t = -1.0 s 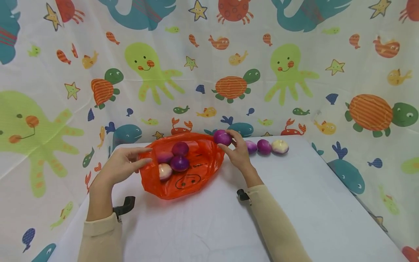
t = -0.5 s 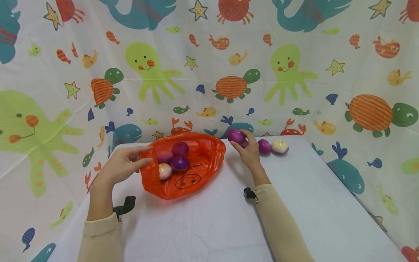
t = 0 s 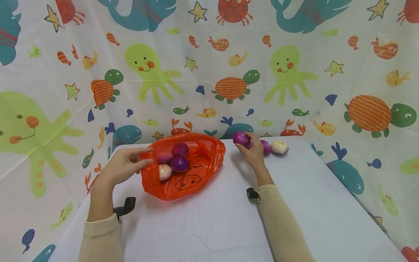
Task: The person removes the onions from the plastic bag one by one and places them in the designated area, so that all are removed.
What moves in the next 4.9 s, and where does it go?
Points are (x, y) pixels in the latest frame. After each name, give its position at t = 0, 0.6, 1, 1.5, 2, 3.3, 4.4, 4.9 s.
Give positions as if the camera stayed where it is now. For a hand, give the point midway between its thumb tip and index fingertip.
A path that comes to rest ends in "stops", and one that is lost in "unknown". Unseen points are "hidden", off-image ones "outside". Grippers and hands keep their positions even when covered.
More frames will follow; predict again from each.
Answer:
purple onion: (242, 140) (241, 143) (237, 145) (233, 148) (232, 148) stops
right hand: (237, 138) (236, 142) (232, 144) (228, 147) (227, 149) (227, 149) (228, 148) (226, 140)

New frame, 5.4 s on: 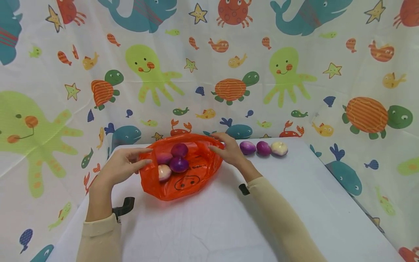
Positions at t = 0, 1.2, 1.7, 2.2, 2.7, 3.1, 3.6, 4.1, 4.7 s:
dark purple onion: (179, 164) (179, 164) (178, 166) (180, 163) (194, 152) (213, 145) (230, 142) (243, 143) (257, 146)
right hand: (205, 142) (169, 160) (169, 166) (171, 162) (186, 153) (206, 145) (224, 142) (236, 142) (252, 144)

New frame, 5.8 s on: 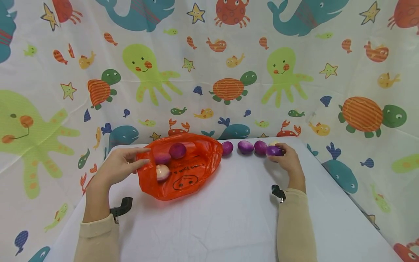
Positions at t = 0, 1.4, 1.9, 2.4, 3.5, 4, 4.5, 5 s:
dark purple onion: (275, 152) (281, 157) (282, 156) hidden (282, 159) stops
right hand: (269, 151) (278, 156) (280, 155) unknown

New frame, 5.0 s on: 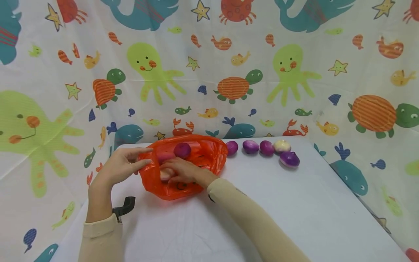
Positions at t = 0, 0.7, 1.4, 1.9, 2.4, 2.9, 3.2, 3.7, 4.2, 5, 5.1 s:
cream-white onion with purple patch: (166, 173) (172, 173) (192, 157) (216, 148) (226, 146) (232, 147) (236, 148) (248, 151) (257, 153) (264, 156) (264, 157)
right hand: (159, 177) (164, 176) (186, 159) (210, 149) (220, 147) (225, 148) (231, 148) (241, 151) (251, 153) (257, 157) (258, 158)

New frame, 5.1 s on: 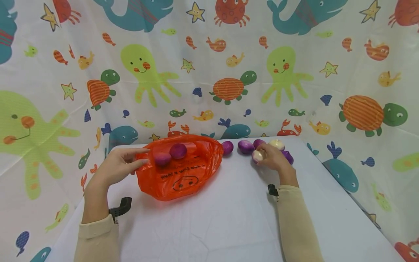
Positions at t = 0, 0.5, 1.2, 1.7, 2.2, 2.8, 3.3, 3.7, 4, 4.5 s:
right hand: (253, 157) (256, 159) (258, 158) (252, 151) (210, 150) (185, 155) (173, 156) (168, 157) (163, 159) (156, 160)

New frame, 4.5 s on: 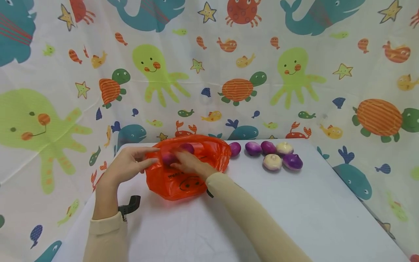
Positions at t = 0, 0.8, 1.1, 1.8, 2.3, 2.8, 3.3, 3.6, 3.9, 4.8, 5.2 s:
pale lilac onion: (169, 159) (170, 162) (171, 164) (179, 163) (197, 156) (218, 150) (227, 148) (234, 145) (238, 144) (249, 149) (251, 152)
right hand: (164, 159) (163, 163) (161, 165) (170, 165) (190, 157) (210, 150) (217, 148) (224, 145) (229, 143) (241, 149) (244, 152)

